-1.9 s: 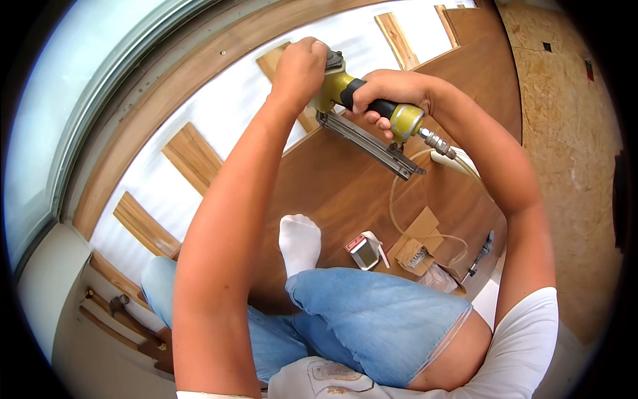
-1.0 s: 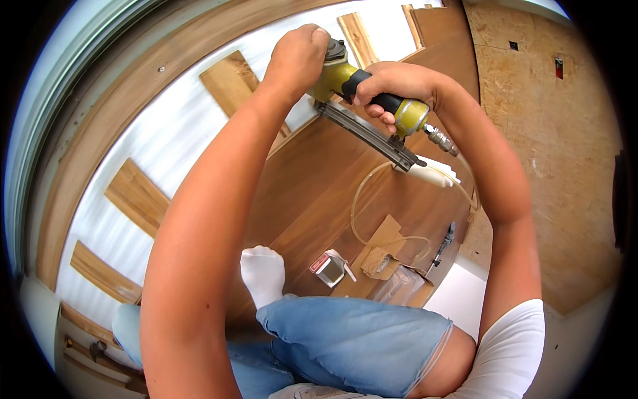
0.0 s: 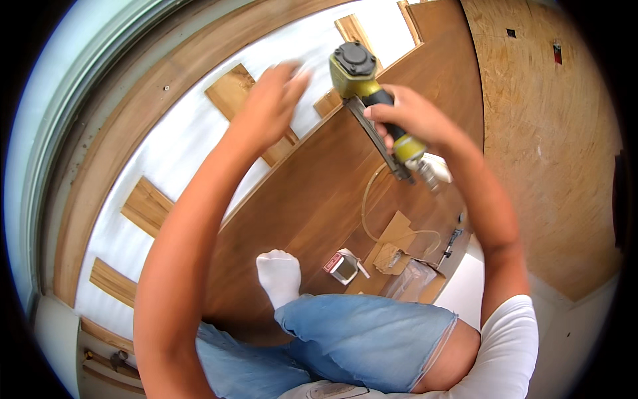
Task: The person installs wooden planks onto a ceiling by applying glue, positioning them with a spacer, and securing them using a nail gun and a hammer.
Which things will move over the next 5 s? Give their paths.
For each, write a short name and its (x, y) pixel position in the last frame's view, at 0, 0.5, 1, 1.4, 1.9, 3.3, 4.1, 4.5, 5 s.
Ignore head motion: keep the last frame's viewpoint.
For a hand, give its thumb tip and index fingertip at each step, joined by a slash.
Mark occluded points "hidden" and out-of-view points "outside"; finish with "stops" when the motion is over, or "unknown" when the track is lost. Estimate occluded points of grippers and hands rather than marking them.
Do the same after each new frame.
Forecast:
yellow pneumatic nail gun: (369, 100) (397, 222) (406, 221) (407, 203) (410, 210) stops
left hand: (305, 75)/(296, 69) (238, 201)/(226, 198) (227, 203)/(216, 202) (225, 201)/(214, 199) (225, 200)/(216, 198) (202, 162)/(189, 162) (223, 174)/(193, 174) (212, 126)/(196, 117) (216, 147)/(211, 138)
right hand: (370, 112)/(369, 114) (372, 236)/(406, 211) (383, 233)/(411, 220) (391, 219)/(415, 198) (385, 215)/(409, 196) (382, 310)/(388, 306) (367, 301)/(389, 293) (377, 300)/(390, 292) (385, 295)/(395, 285)

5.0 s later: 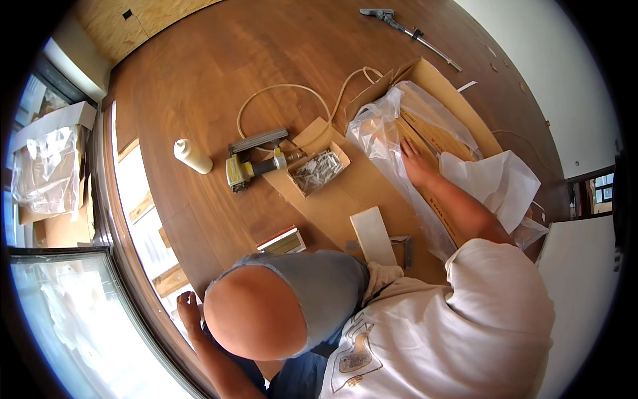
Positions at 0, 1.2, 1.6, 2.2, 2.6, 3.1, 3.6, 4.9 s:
brown wooden floor plank: (429, 143) (475, 160) (490, 121) (270, 204) (129, 265) (143, 257) (148, 252) (151, 257)
left hand: (192, 294)/(190, 293) (202, 316)/(201, 315) (203, 306)/(202, 306) (192, 294)/(189, 279) (188, 352)/(186, 344) (209, 359)/(214, 353) (207, 345)/(211, 340) (210, 330)/(212, 330)
right hand: (406, 163)/(398, 144) (479, 180)/(483, 174) (512, 122)/(519, 113) unknown

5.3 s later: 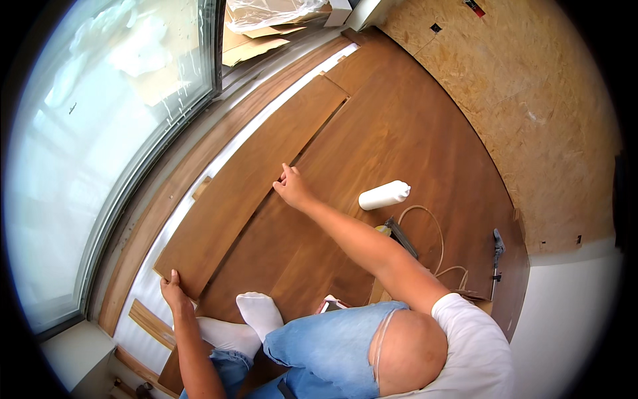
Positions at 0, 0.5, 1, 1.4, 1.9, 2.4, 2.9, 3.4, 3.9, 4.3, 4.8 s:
brown wooden floor plank: (247, 175) (233, 167) (231, 170) (220, 180) stops
white glue squeeze bottle: (384, 196) (384, 196) (391, 196) (349, 151) (209, 207) (164, 281) (168, 293) (188, 270) (272, 154) (309, 108) (335, 79)
left hand: (172, 269)/(172, 267) (160, 262)/(165, 268) (162, 250)/(158, 258) (149, 269)/(148, 278) (171, 332)/(164, 331) (186, 343)/(173, 334) (186, 342)/(172, 335) (185, 341)/(172, 334) (181, 348)/(169, 348) (178, 363)/(167, 359) (169, 358)/(168, 354)
right hand: (273, 184)/(284, 165) (288, 187)/(290, 170) (388, 204)/(386, 188) (353, 146)/(353, 130) (238, 182)/(232, 158) (184, 248)/(185, 233) (182, 265)/(184, 251) (193, 246)/(201, 234) (262, 147)/(280, 139) (300, 109)/(314, 104) (328, 85)/(340, 76)

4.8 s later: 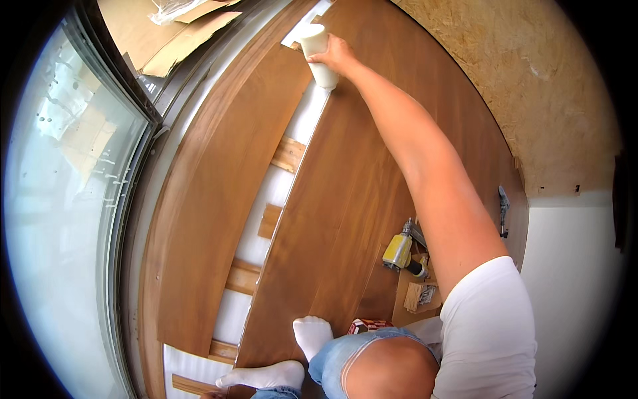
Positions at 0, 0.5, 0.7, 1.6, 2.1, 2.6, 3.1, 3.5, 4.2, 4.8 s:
brown wooden floor plank: (231, 185) (231, 185) (232, 188) (232, 187) (232, 191) (230, 195) (223, 193) (221, 204) (236, 206) (241, 222)
white glue squeeze bottle: (319, 56) (348, 47) (360, 54) (337, 47) (366, 67) (384, 105) (403, 116) stops
left hand: (218, 394)/(215, 390) (185, 348)/(188, 352) (190, 344)/(190, 352) (180, 354)/(177, 348) (182, 354)/(180, 351) (176, 344)/(180, 351) (174, 344)/(178, 346) (185, 362)/(178, 355) (207, 358)/(195, 350) (219, 344)/(211, 346)
right hand: (308, 61)/(322, 45) (338, 50)/(353, 38) (349, 56)/(364, 46) (332, 44)/(347, 43) (360, 66)/(375, 63) (397, 105)/(382, 105) (393, 134)/(381, 127) (244, 206)/(246, 211) (270, 191)/(270, 196) (265, 186)/(276, 191)

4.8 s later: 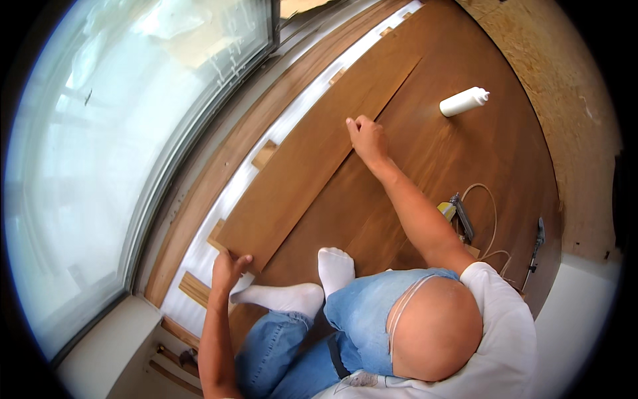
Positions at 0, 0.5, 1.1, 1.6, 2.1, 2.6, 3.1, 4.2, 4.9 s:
brown wooden floor plank: (317, 148) (314, 164) (332, 131) (323, 143) stops
claw hammer with wooden handle: (190, 360) (190, 360) (193, 361) (195, 361) (188, 363) (235, 145) (276, 88) (296, 72) (308, 77)
left hand: (250, 255)/(240, 257) (259, 252)/(244, 258) (193, 342)/(187, 341) (220, 371)/(212, 371) (196, 364)/(188, 362) (211, 188)/(202, 180) (260, 132)/(253, 119) (276, 117)/(271, 109) (280, 116)/(275, 108)
right hand: (349, 120)/(356, 129) (312, 115)/(316, 91) (350, 130)/(350, 108) (394, 150)/(395, 136) (382, 133)/(382, 122) (342, 91)/(346, 83) stops

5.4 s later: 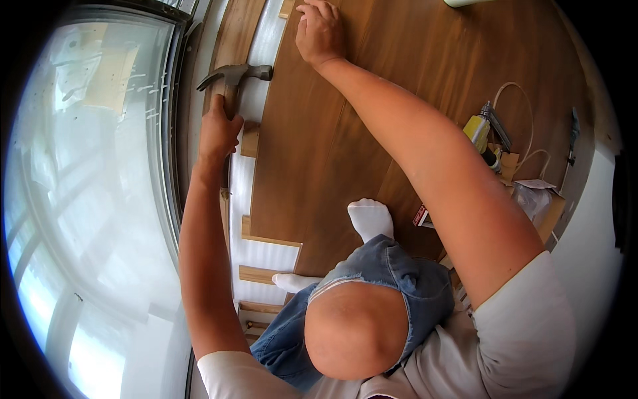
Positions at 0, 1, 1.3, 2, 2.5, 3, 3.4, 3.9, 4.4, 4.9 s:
claw hammer with wooden handle: (230, 100) (213, 212) (222, 211) (220, 200) (223, 121) (222, 108) (219, 114) (222, 113) stops
left hand: (236, 116)/(226, 108) (226, 221)/(217, 218) (227, 223)/(218, 215) (231, 204)/(222, 201) (234, 133)/(223, 132) (229, 119)/(219, 113) (226, 124)/(216, 119) (230, 123)/(219, 117) (233, 124)/(222, 119) (233, 127)/(223, 122)
right hand: (302, 17)/(299, 8) (308, 8)/(303, 5) (308, 8)/(303, 5) (361, 98)/(355, 76) (360, 106)/(351, 91) (358, 106)/(350, 92) (357, 109)/(350, 92) (355, 111)/(347, 96) (355, 110)/(346, 95) (360, 105)/(351, 95)

